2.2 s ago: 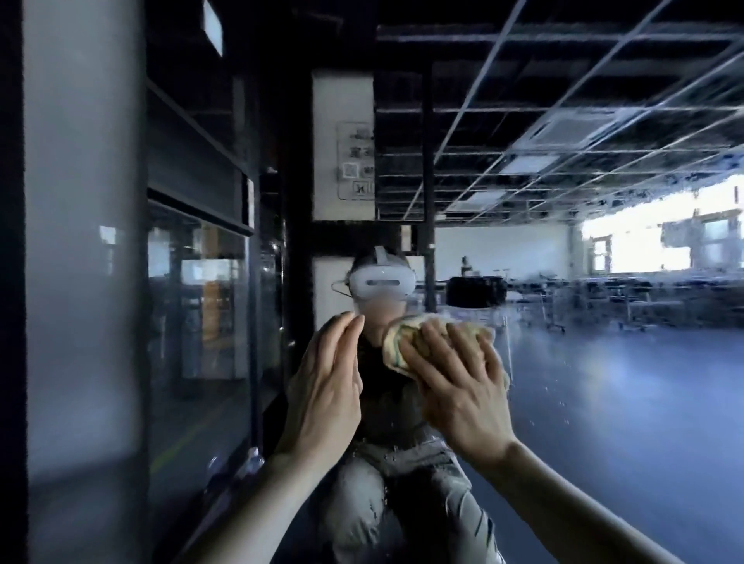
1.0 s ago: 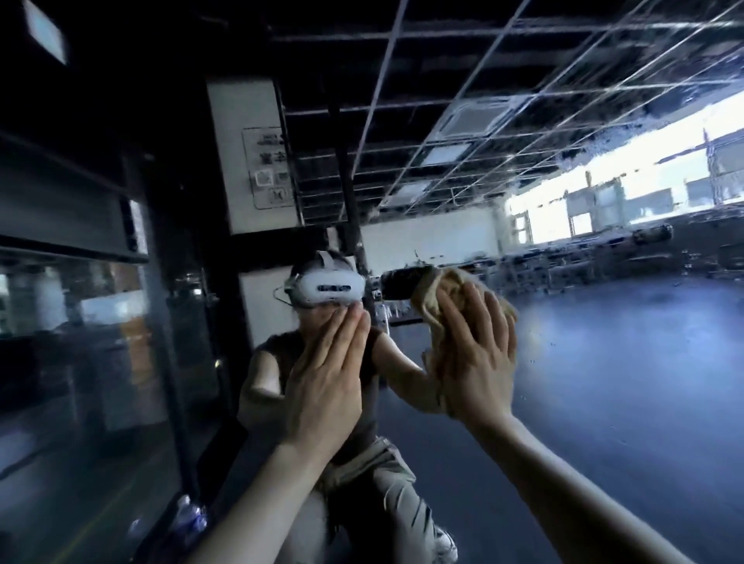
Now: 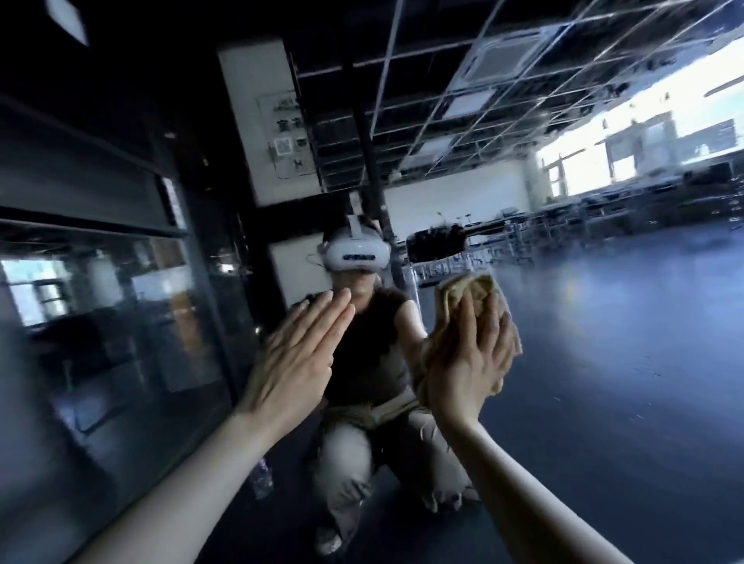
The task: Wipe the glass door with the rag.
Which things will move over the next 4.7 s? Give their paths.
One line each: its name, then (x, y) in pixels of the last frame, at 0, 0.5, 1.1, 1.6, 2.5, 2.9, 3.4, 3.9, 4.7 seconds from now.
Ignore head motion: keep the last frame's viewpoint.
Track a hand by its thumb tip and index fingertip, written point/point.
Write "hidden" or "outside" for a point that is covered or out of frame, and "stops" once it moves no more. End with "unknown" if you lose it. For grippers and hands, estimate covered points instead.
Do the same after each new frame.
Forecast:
yellow cleaning rag: (474, 316) (383, 271) (215, 369) (172, 452) (271, 472) (179, 445) (268, 465) (348, 484) (396, 407)
left hand: (320, 353)/(347, 301) (153, 440)/(193, 377) (81, 517)/(97, 433) (62, 562)/(47, 498) outside/(93, 514) outside/(83, 547) outside outside (318, 516)/(303, 447)
right hand: (436, 331)/(461, 295) (347, 297)/(371, 244) (222, 396)/(178, 366) (175, 473)/(160, 456) (268, 493)/(252, 482) (186, 475)/(143, 463) unknown

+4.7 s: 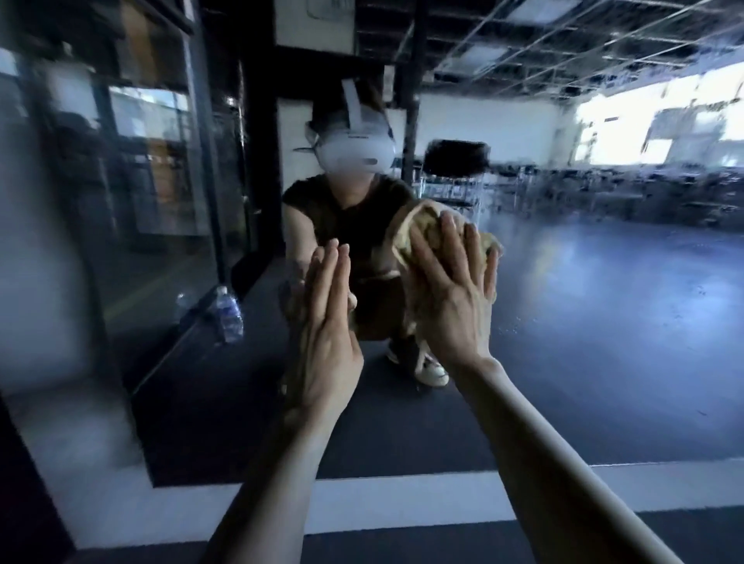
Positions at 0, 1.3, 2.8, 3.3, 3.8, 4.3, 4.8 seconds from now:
yellow cleaning rag: (442, 244) (591, 201) (683, 315) (569, 335) (474, 323) (402, 344) (390, 343)
left hand: (332, 327)/(337, 250) (508, 303)/(514, 269) (607, 307)/(645, 279) (492, 328)/(528, 301) (349, 349)/(367, 286) (275, 391)/(296, 351) (395, 351)/(388, 354)
right hand: (411, 276)/(415, 228) (553, 212)/(588, 161) (659, 317)/(684, 294) (529, 339)/(571, 309) (438, 342)/(467, 292) (374, 362)/(390, 317) (379, 375)/(390, 313)

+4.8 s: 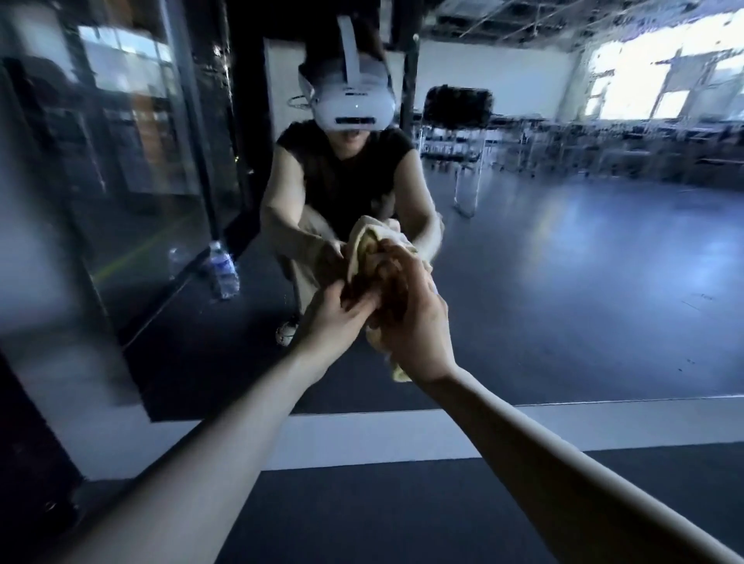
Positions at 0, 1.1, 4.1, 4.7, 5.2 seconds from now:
yellow cleaning rag: (381, 273) (426, 239) (180, 327) (232, 387) (352, 340)
left hand: (387, 281)/(380, 287) (284, 249)/(281, 249) (105, 414)/(110, 396) (162, 409)/(180, 407) (301, 384)/(319, 394)
right hand: (370, 306)/(382, 240) (426, 204)/(435, 221) (180, 335)/(167, 333) (246, 401)/(219, 400) unknown

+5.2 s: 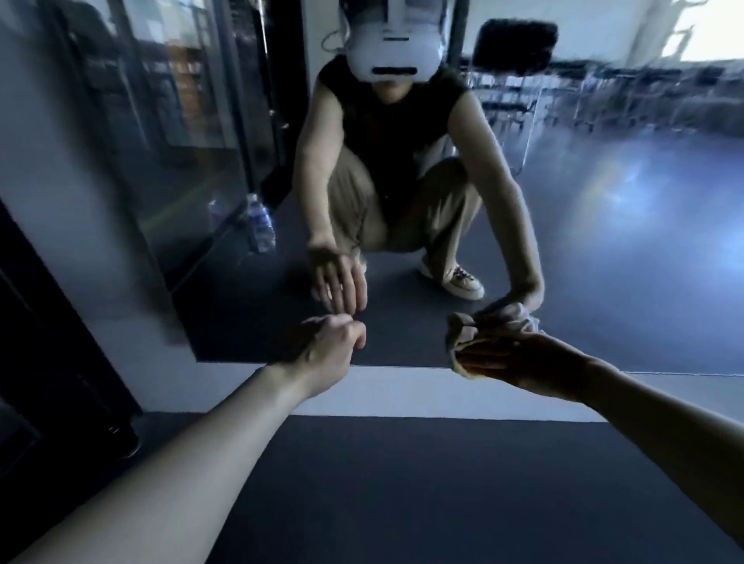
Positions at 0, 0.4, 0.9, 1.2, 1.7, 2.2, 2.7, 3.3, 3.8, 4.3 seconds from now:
yellow cleaning rag: (389, 291) (515, 246) (608, 230) (664, 283) (692, 256) outside outside outside outside outside
left hand: (337, 333)/(355, 345) (457, 265)/(470, 276) (521, 264)/(551, 249) (579, 285)/(621, 253) (664, 276)/(737, 258) outside outside outside outside outside

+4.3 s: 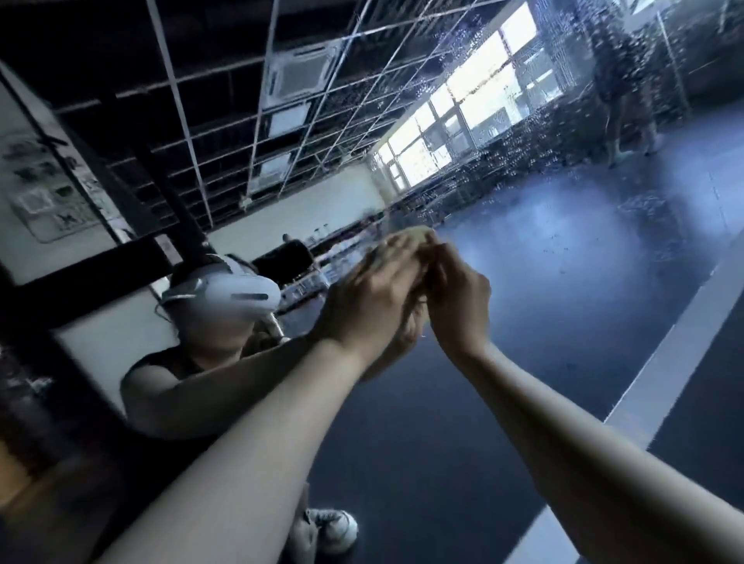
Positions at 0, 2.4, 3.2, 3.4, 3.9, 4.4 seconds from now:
yellow cleaning rag: (405, 250) (481, 361) (474, 528) outside (343, 491) outside
left hand: (414, 281)/(418, 253) (462, 391)/(479, 380) outside outside (316, 530)/(360, 507) outside
right hand: (426, 268)/(419, 247) (511, 384)/(501, 373) outside outside (388, 522)/(379, 495) outside

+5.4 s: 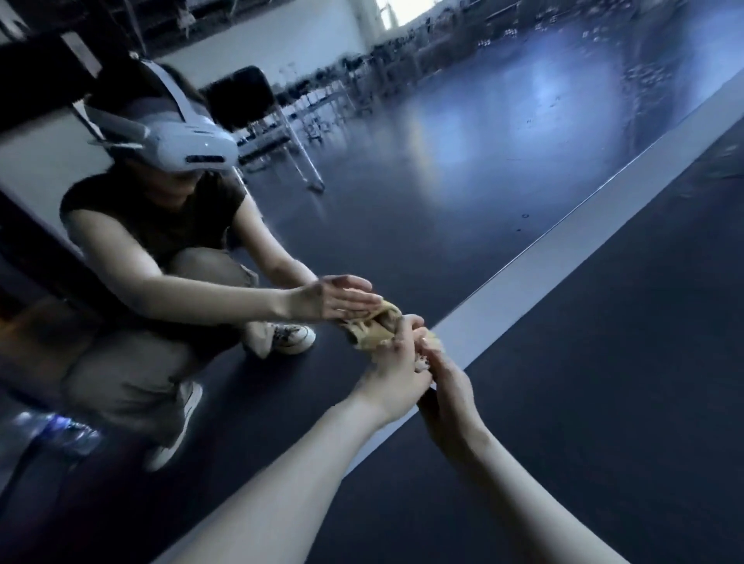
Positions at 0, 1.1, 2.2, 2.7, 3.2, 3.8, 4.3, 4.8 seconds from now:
yellow cleaning rag: (395, 335) (374, 372) outside outside outside hidden hidden hidden
left hand: (419, 357)/(424, 319) (312, 427)/(333, 415) outside outside outside unknown
right hand: (418, 348)/(401, 350) (372, 389)/(383, 365) outside outside outside unknown

